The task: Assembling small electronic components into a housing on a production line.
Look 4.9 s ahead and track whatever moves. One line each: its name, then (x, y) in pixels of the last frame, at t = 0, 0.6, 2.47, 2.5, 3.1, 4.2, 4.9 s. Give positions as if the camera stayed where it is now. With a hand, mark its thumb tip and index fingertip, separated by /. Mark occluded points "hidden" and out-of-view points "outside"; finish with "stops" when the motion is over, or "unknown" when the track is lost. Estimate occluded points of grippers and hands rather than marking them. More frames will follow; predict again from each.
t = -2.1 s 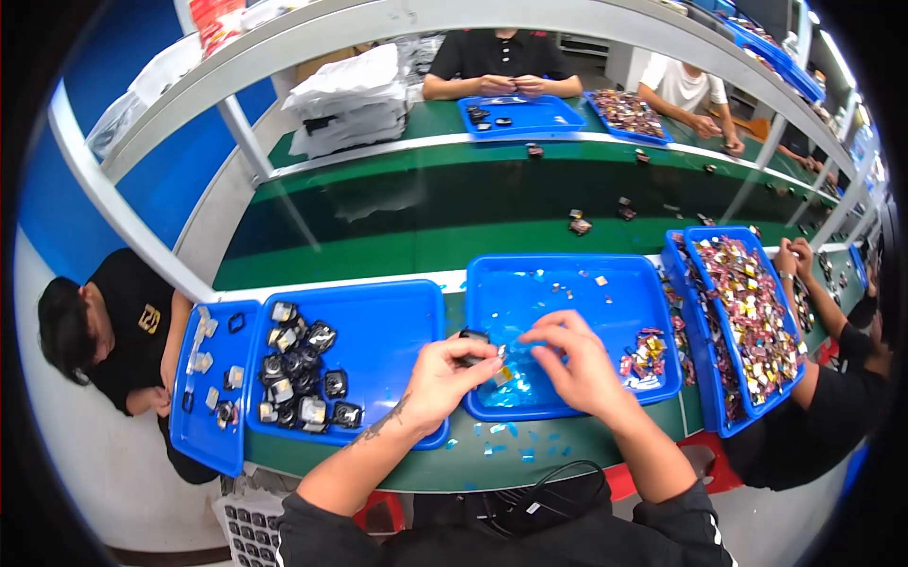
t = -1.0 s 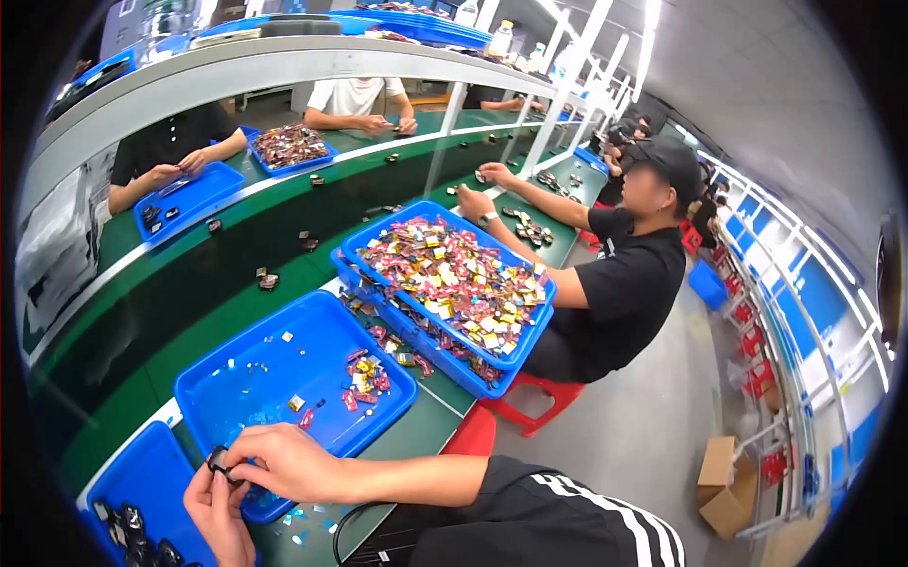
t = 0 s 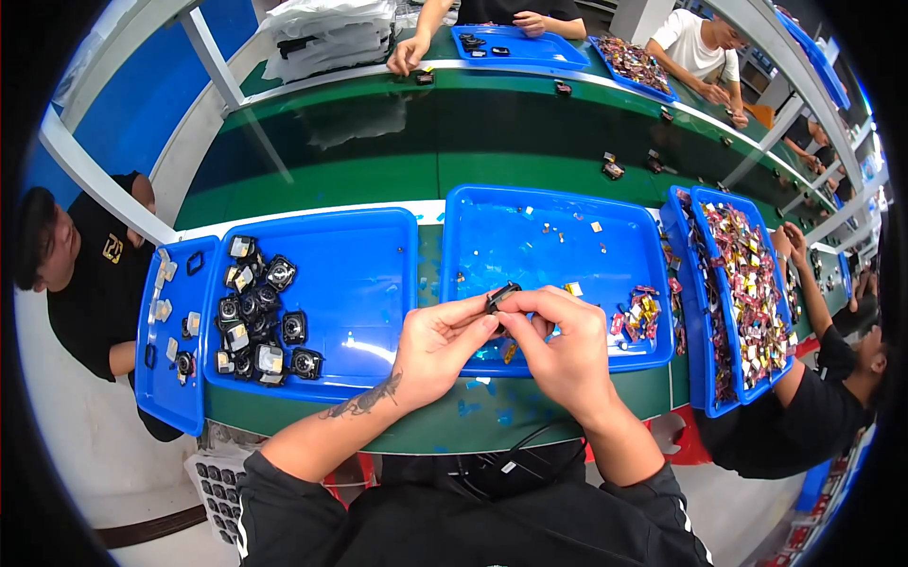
black watch housing with circuit board: (502, 298) (501, 302) (504, 333) (505, 333) (505, 334) (504, 304) (489, 297)
left hand: (492, 321)/(503, 293) (491, 329)/(500, 296) (482, 355)/(492, 336) (482, 355)/(492, 336) (500, 359)/(505, 346) (498, 344)/(507, 307) (489, 321)/(496, 298)
right hand: (507, 314)/(508, 305) (505, 320)/(506, 312) (512, 353)/(515, 343) (512, 354)/(514, 345) (529, 352)/(536, 347) (517, 335)/(543, 336) (552, 311)/(551, 302)

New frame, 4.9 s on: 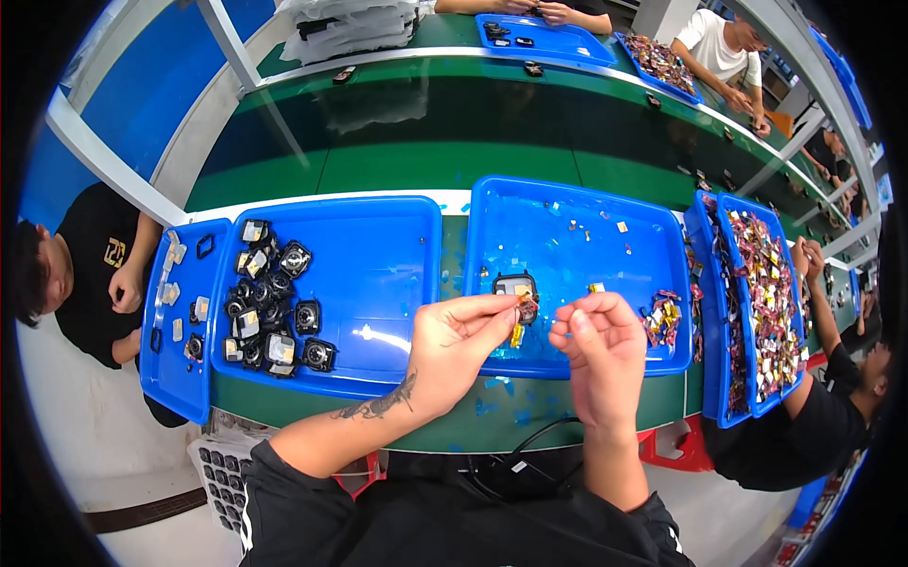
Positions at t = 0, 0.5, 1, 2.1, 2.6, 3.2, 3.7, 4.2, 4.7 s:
black watch housing with circuit board: (515, 293) (525, 302) (530, 301) (425, 238) (446, 261) (454, 265) (475, 292) (478, 309) (478, 305)
left hand: (513, 319)/(521, 295) (517, 334)/(531, 307) (519, 329)/(510, 263) (427, 245)/(416, 221) (447, 272)/(437, 249) (463, 281)/(462, 239) (471, 320)/(507, 306) (475, 331)/(509, 323) (476, 325)/(501, 300)
right hand: (579, 312)/(578, 302) (537, 330)/(549, 320) (535, 323)/(542, 325) (547, 287)/(546, 281) (529, 304)/(529, 298) (522, 306)/(526, 301) (547, 290)/(540, 290) (632, 275)/(636, 268) (630, 284)/(632, 279)

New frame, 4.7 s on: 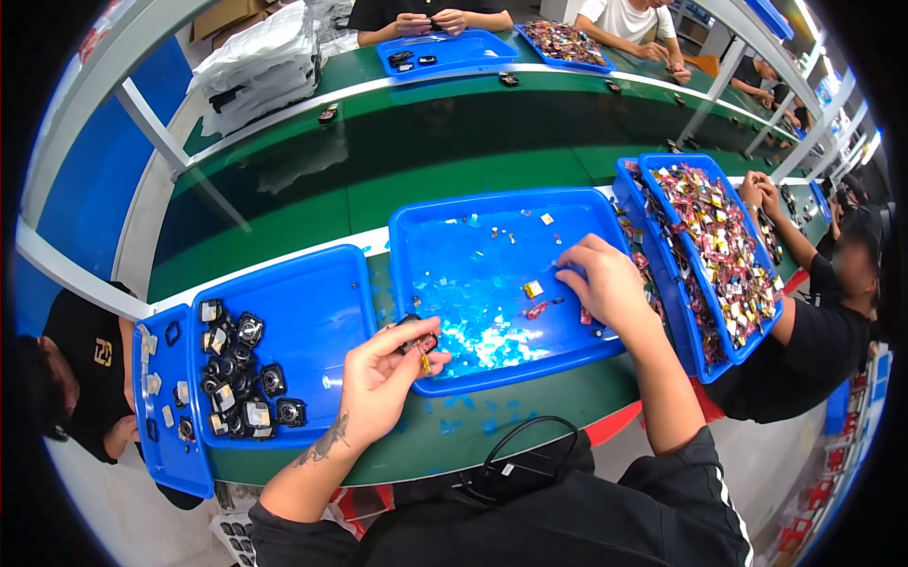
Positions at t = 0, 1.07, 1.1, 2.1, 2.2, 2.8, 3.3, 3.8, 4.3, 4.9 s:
black watch housing with circuit board: (416, 335) (453, 320) (455, 321) (463, 344) (465, 344) (482, 341) (484, 344) (484, 336) (494, 341) (491, 344)
left hand: (420, 353)/(436, 324) (460, 341)/(451, 278) (462, 341)/(454, 279) (480, 344)/(472, 322) (487, 346)/(476, 325) (490, 350)/(487, 323) (489, 348)/(487, 324) (489, 344)/(487, 321) (497, 352)/(497, 324) (494, 355)/(495, 326)
right hand: (568, 272)/(570, 267) (562, 269)/(567, 265) (561, 270)/(566, 265) (520, 352)/(521, 344) (512, 351)/(513, 344) (505, 345)/(510, 333) (511, 341)/(518, 335) (510, 337)/(515, 333) (518, 337)/(525, 336) (514, 341)/(525, 338)

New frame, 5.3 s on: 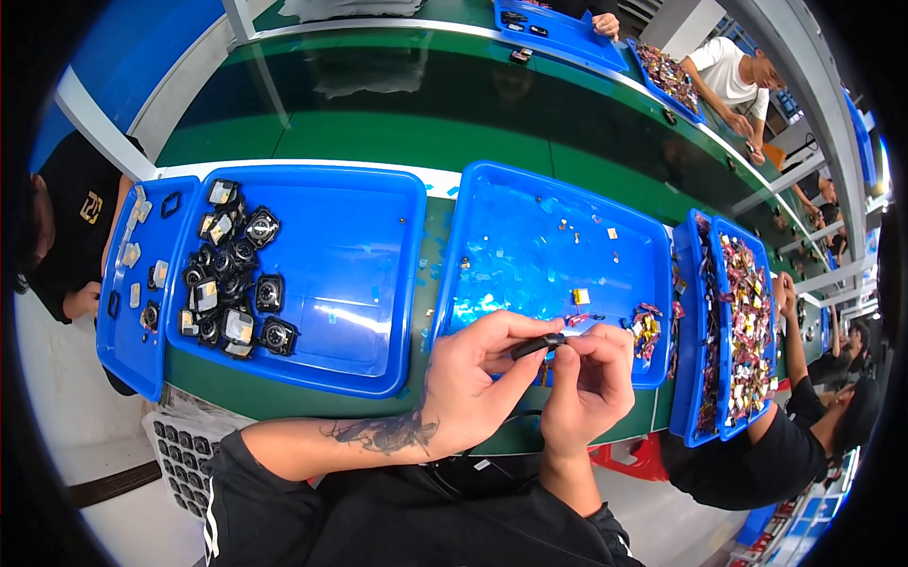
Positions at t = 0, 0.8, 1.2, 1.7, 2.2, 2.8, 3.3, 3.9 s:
black watch housing with circuit board: (536, 346) (532, 341) (532, 316) (536, 333) (533, 334) stops
left hand: (538, 356)/(550, 327) (540, 357)/(544, 324) (530, 336)/(538, 291) (535, 353)/(541, 302) (524, 351)/(530, 316) (528, 362)/(532, 328) (532, 356)/(541, 330) (535, 362)/(555, 340)
right hand: (552, 347)/(571, 341) (554, 348)/(566, 346) (582, 356)/(588, 357) (548, 355)/(552, 343) (536, 352)/(542, 338) (560, 321)/(572, 316) (561, 322)/(575, 321) (566, 357)/(578, 358)

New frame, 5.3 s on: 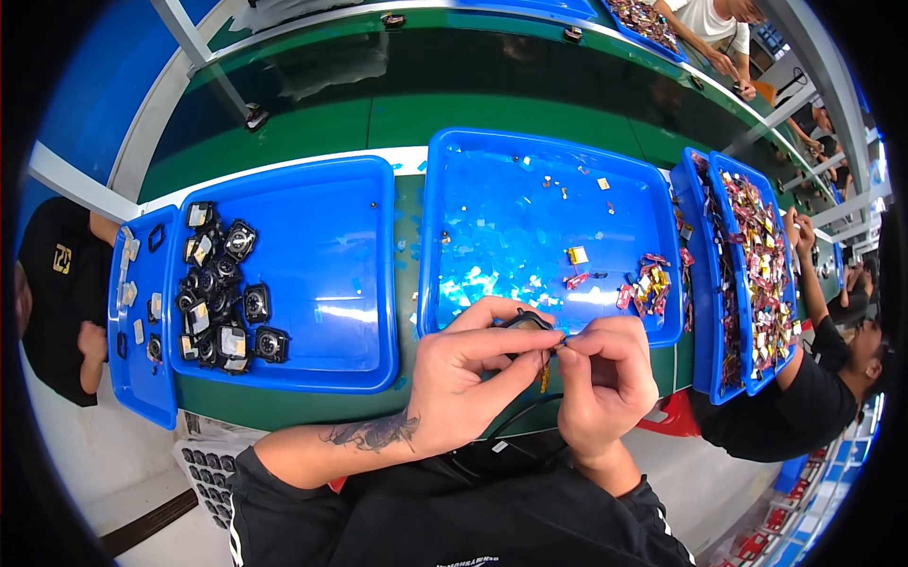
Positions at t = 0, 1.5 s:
left hand: (530, 359)/(551, 333) (532, 373)/(561, 359)
right hand: (555, 345)/(574, 343) (572, 366)/(576, 357)

